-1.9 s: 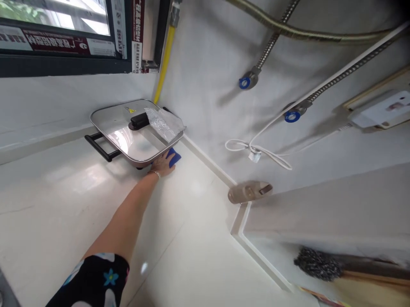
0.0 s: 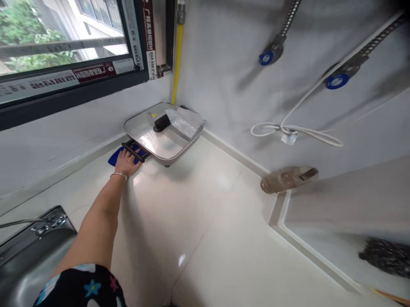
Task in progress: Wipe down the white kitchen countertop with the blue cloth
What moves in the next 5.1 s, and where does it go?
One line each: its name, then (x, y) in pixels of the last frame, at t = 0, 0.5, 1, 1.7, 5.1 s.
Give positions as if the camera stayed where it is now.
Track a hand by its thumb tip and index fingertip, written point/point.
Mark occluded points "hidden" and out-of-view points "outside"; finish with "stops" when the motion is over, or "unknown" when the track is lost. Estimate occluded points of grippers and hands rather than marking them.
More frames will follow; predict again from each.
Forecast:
blue cloth: (125, 154) (106, 169) (152, 217) outside outside
left hand: (142, 161)/(137, 150) (124, 171)/(114, 161) (168, 229)/(161, 204) outside (231, 263)/(220, 239)

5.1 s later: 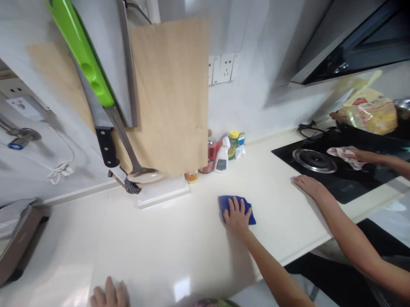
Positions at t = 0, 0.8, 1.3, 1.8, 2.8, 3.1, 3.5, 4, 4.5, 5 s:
blue cloth: (236, 210) (220, 183) (210, 184) (209, 204) (212, 217) (205, 198) (204, 193) (197, 235) (193, 235) (178, 218)
left hand: (117, 284)/(109, 276) (123, 278)/(108, 279) (122, 279)/(107, 280) (120, 285)/(106, 283) (118, 290)/(106, 285) (118, 288)/(106, 285) (119, 288)/(106, 284) (120, 290)/(107, 286) outside outside
right hand: (228, 211)/(230, 200) (210, 184)/(215, 176) (200, 185)/(202, 176) (201, 208)/(201, 196) (205, 220)/(205, 208) (198, 201)/(199, 191) (196, 197)/(198, 187) (187, 239)/(189, 223) (188, 241)/(183, 228) (172, 222)/(172, 210)

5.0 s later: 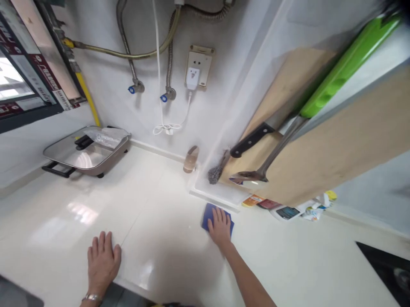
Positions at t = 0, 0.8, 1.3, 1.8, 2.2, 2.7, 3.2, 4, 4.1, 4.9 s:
blue cloth: (217, 221) (201, 218) (205, 246) (207, 248) (206, 247) (211, 251) (219, 243) (215, 257) stops
left hand: (116, 247)/(109, 234) (114, 246)/(107, 234) (180, 240)/(181, 225) (198, 236)/(198, 224) (196, 235)/(195, 227) (209, 260)/(209, 256) unknown
right hand: (210, 220)/(213, 209) (193, 218)/(197, 207) (200, 254)/(202, 238) (226, 261)/(227, 250) (221, 253)/(223, 243) (219, 258)/(227, 242) (235, 250)/(228, 240) (231, 285)/(221, 272) (235, 270)/(227, 258) (219, 222)/(222, 222)

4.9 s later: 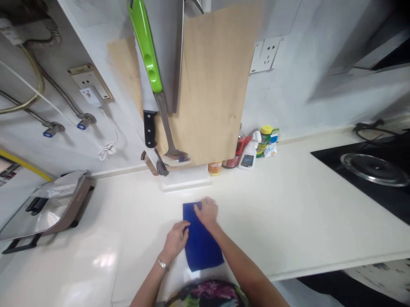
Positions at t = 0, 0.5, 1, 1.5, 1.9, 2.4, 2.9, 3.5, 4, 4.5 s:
blue cloth: (201, 237) (201, 238) (196, 208) (201, 240) (200, 236) (199, 231) (199, 230) (248, 200) (242, 179) (240, 179)
left hand: (186, 230)/(190, 225) (189, 208)/(190, 206) (188, 201)/(188, 199) (195, 262)/(198, 262) (190, 237)/(192, 234) (185, 223)/(184, 217) (169, 221)/(166, 213) (166, 221)/(160, 213) stops
right hand: (197, 205)/(201, 203) (200, 208)/(201, 204) (204, 198)/(204, 194) (214, 263)/(210, 261) (207, 234)/(204, 231) (204, 217)/(201, 215) (187, 236)/(184, 222) (238, 196)/(238, 187) (233, 180)/(229, 173) (230, 178)/(227, 171)

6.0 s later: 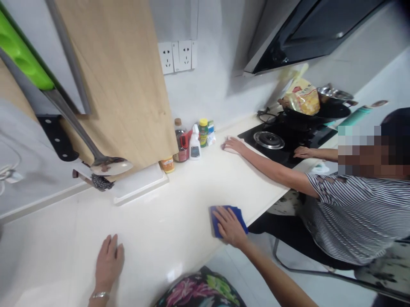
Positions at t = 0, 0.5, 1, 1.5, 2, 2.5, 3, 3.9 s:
blue cloth: (229, 222) (229, 201) (195, 176) (187, 174) (179, 197) (165, 236) (158, 251) (154, 252)
left hand: (119, 245)/(115, 237) (83, 278)/(70, 274) unknown
right hand: (220, 225)/(213, 212) (220, 200)/(218, 187) (187, 177)/(185, 169) (179, 176)/(176, 170) (169, 199)/(169, 190) (154, 242)/(151, 229) (159, 256)/(153, 241) (164, 250)/(165, 235)

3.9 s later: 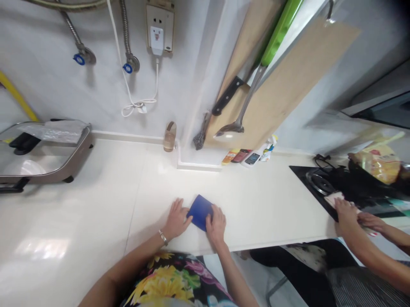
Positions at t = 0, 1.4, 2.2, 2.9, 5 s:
blue cloth: (201, 212) (162, 187) (165, 160) (153, 184) (122, 154)
left hand: (189, 217)/(188, 212) (173, 196)/(172, 183) (173, 165)/(173, 157) (163, 192)/(164, 181) (133, 156)/(131, 148)
right hand: (210, 215)/(211, 206) (213, 228)/(214, 217) (211, 225)/(212, 215) (213, 227)/(214, 218) unknown

